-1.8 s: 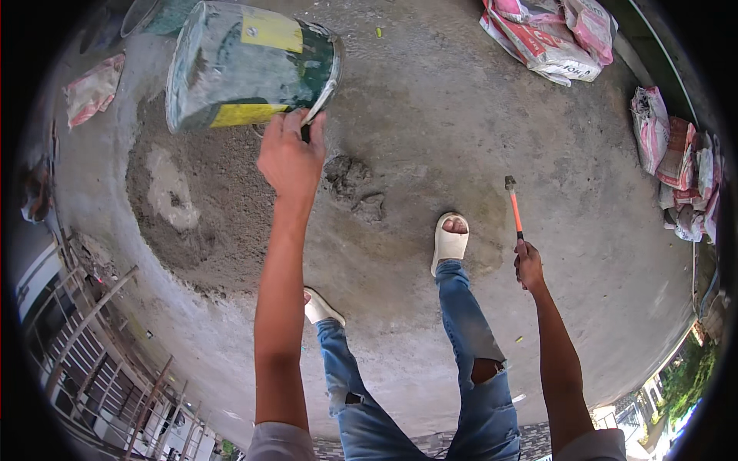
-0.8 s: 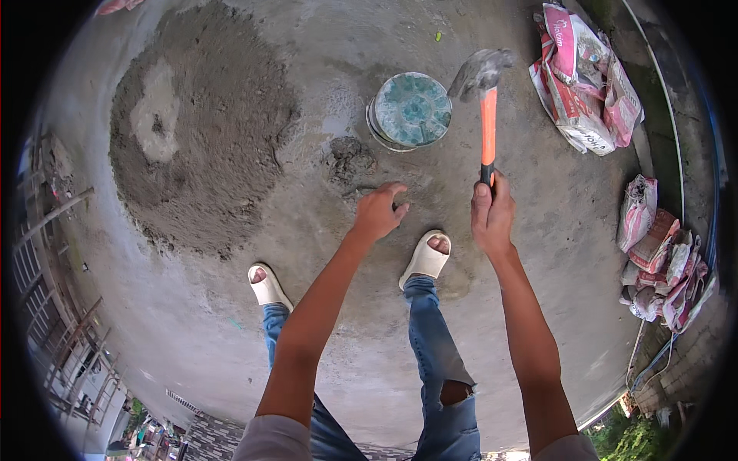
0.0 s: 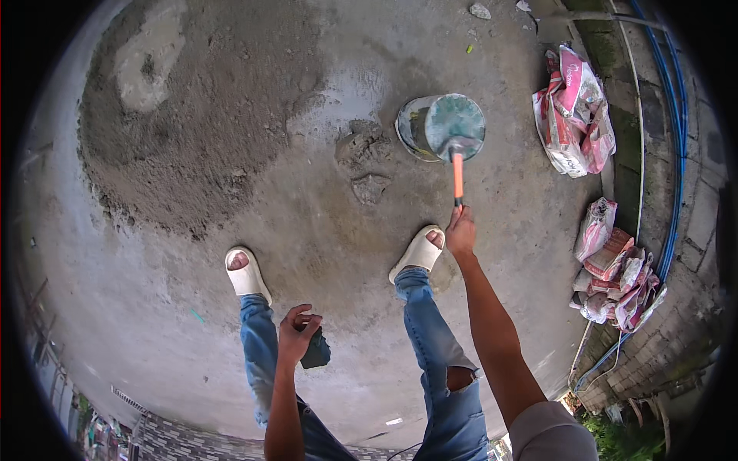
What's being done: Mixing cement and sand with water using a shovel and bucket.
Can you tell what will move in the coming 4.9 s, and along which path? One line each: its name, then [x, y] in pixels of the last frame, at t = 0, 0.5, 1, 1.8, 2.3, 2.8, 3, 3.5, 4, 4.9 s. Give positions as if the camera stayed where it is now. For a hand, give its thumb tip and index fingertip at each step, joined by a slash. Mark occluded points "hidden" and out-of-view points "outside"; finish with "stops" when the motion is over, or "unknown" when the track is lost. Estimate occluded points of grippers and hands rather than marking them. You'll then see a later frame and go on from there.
green bucket with yellow label: [442, 128] [442, 128] [442, 128] [442, 128] [442, 128] [442, 128] [442, 128] [442, 128] [442, 128] [465, 177]
orange-handled claw hammer: [458, 175] [470, 145] [495, 156] [469, 172] [485, 160] [507, 199] [531, 233] [459, 237] [442, 196] [194, 359]
teal sponge: [315, 349] [311, 347] [315, 344] [305, 350] [306, 348] [313, 345] [314, 348] [407, 320] [429, 264] [247, 391]
left hand: [316, 320]/[310, 310] [313, 321]/[305, 309] [315, 319]/[307, 307] [312, 320]/[305, 309] [312, 320]/[303, 309] [321, 319]/[314, 308] [322, 323]/[315, 311] [434, 291]/[428, 283] [460, 231]/[446, 230] [220, 370]/[232, 366]
right hand: [470, 208]/[471, 211] [471, 180]/[472, 185] [480, 180]/[482, 183] [462, 203]/[464, 208] [460, 193]/[468, 196] [503, 226]/[511, 230] [521, 254]/[525, 262] [460, 284]/[457, 277] [454, 263]/[459, 245] [496, 192]/[498, 194]

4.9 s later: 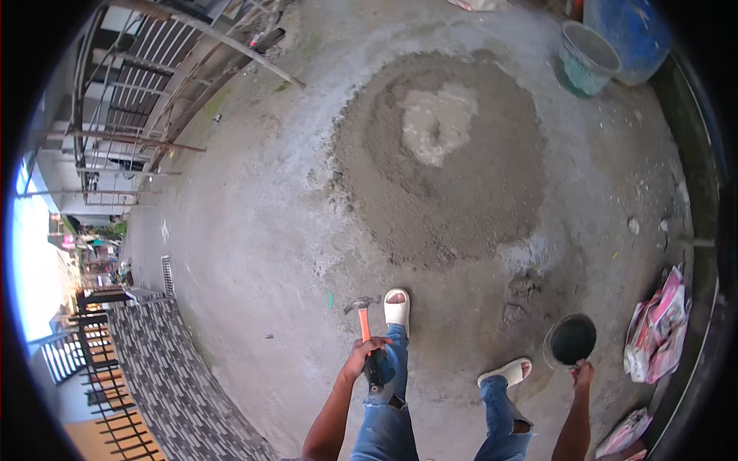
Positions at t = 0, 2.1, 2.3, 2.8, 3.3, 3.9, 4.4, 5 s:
green bucket with yellow label: [571, 341] [368, 133] [366, 141] [406, 48] outside outside outside [373, 34]
orange-handled claw hammer: [364, 325] [241, 62] [254, 46] [304, 16] [315, 15] [324, 15] [320, 2] hidden
teal sponge: [378, 368] [213, 82] [225, 64] [286, 21] [318, 16] [331, 11] [317, 8] outside
left hand: [377, 344]/[384, 348] [222, 65]/[223, 72] [237, 46]/[240, 52] [295, 9]/[295, 18] [318, 9]/[322, 13] [321, 10]/[328, 11] outside/[327, 4] outside
right hand: [581, 360]/[581, 362] [348, 127]/[345, 134] [356, 128]/[351, 137] [394, 29]/[394, 35] outside outside outside [346, 23]/[342, 27]

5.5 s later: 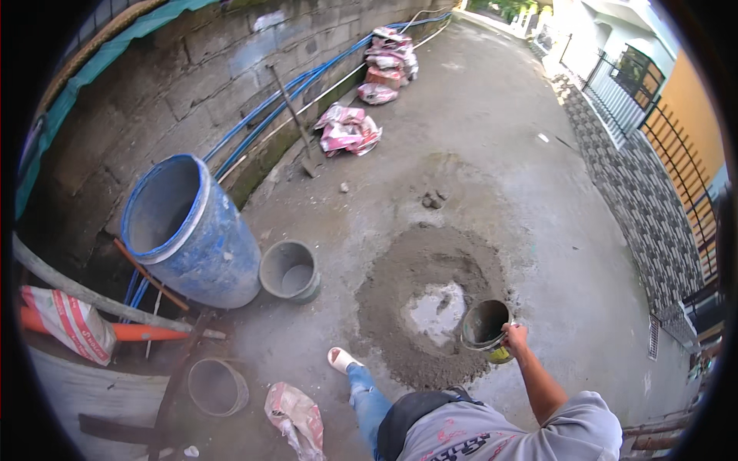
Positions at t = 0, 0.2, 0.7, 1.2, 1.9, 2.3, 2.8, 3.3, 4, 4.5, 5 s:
green bucket with yellow label: [488, 328] [453, 269] [317, 149] [230, 110] [175, 235] [223, 255] [204, 256] [183, 256] [239, 282] [412, 229] [414, 234]
teal sponge: outside [322, 440] [271, 368] [396, 347] [255, 251] [216, 209] [210, 204] [322, 184] [400, 162] [385, 136] [381, 128]
left hand: [332, 459]/[334, 459] [306, 424]/[306, 426] [254, 347]/[257, 351] [366, 349]/[373, 357] [236, 257]/[240, 267] [210, 203]/[211, 220] [202, 200]/[204, 212] [334, 206]/[328, 205] [415, 152]/[412, 162] [394, 130]/[393, 136] [392, 125]/[390, 130]
right hand: [502, 326]/[506, 327] [475, 274]/[479, 275] [347, 140]/[347, 139] [248, 90]/[246, 91] [168, 223]/[167, 220] [222, 250]/[219, 249] [237, 261]/[237, 263] [172, 249]/[168, 260] [201, 249]/[196, 269] [390, 237]/[398, 245] [396, 242]/[406, 256]

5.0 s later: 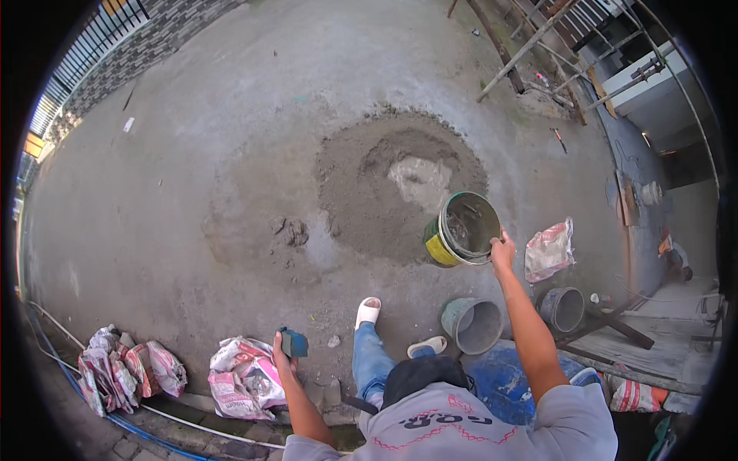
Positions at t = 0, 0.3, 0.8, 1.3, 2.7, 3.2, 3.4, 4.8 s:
green bucket with yellow label: [462, 229] [495, 269] [553, 227] [573, 219] [492, 395] hidden hidden [596, 390]
teal sponge: [294, 342] [301, 355] [300, 363] [323, 310] [573, 366] [577, 369] [575, 370] [295, 285]
left hand: [278, 331]/[285, 330] [284, 346]/[290, 345] [286, 353]/[290, 351] [310, 306]/[320, 299] [579, 368]/[569, 359] [583, 373]/[569, 360] [581, 374]/[568, 360] [306, 283]/[286, 283]
right hand: [497, 241]/[500, 227] [514, 243]/[515, 237] [528, 189]/[529, 187] [600, 232]/[602, 226] [494, 393]/[498, 392] [468, 382]/[474, 384] [469, 378]/[475, 379] [610, 408]/[616, 397]

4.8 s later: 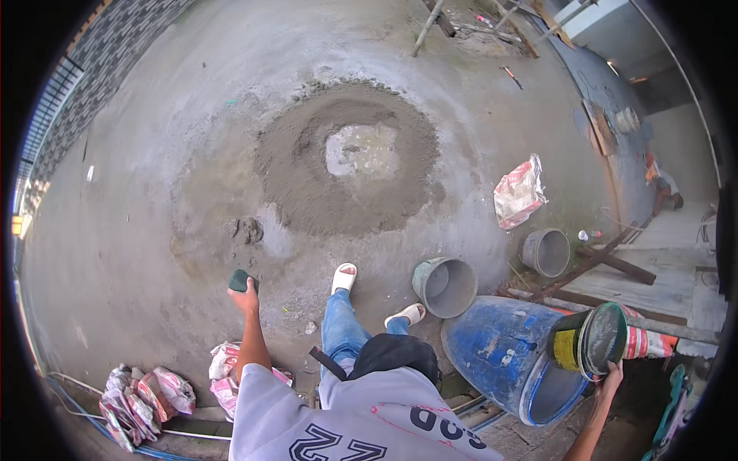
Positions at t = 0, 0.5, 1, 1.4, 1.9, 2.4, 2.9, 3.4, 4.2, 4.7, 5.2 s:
green bucket with yellow label: [589, 341] [479, 230] [469, 185] [402, 177] [357, 219] [441, 219] [514, 213] [491, 195] [487, 190] stops
teal sponge: [242, 281] [253, 331] [273, 360] [283, 227] hidden hidden hidden hidden hidden hidden hidden
left hand: [251, 277]/[235, 281] [259, 330]/[249, 334] [278, 354]/[268, 363] [289, 236]/[270, 226] [282, 285]/[278, 284] [290, 328]/[290, 329] [288, 289]/[286, 290] [360, 336]/[353, 345] [281, 269]/[276, 274] [277, 208]/[276, 209] [276, 245]/[275, 244]
right hand: [610, 363]/[616, 349] [512, 217]/[505, 204] [503, 172]/[494, 164] [431, 187]/[435, 166] [381, 224]/[391, 206] [463, 232]/[477, 228] [518, 224]/[525, 228] [489, 211]/[495, 218] [480, 261]/[477, 273] [402, 381]/[411, 381] [382, 383]/[389, 378]

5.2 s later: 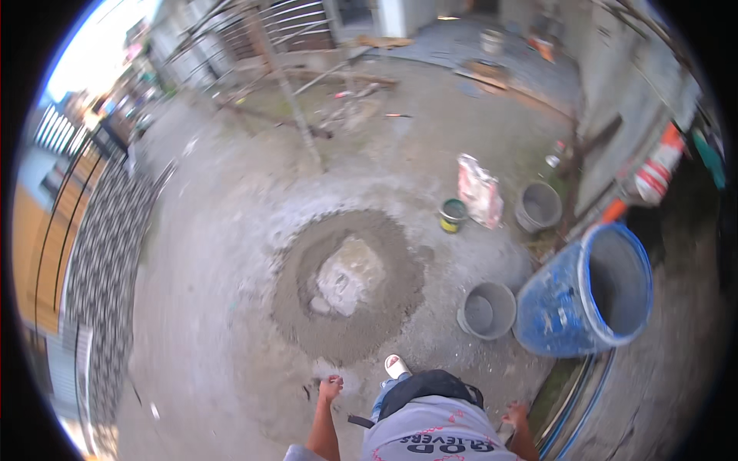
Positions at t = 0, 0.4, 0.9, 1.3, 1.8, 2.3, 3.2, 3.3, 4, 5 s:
metal shovel: outside outside outside outside [496, 460] outside [216, 435] [217, 423] [256, 368] [270, 430]
left hand: [341, 378]/[340, 378] outside outside outside outside outside [181, 428]/[180, 430] [180, 417]/[179, 416] [208, 402]/[214, 395] [258, 437]/[254, 437]
right hand: [503, 416]/[506, 408] [524, 351]/[521, 350] [465, 312]/[463, 305] [450, 308]/[448, 303] [382, 332]/[379, 325] [376, 341]/[376, 339] [182, 374]/[185, 365] [174, 378]/[177, 368] [168, 390]/[177, 391] [178, 459]/outside

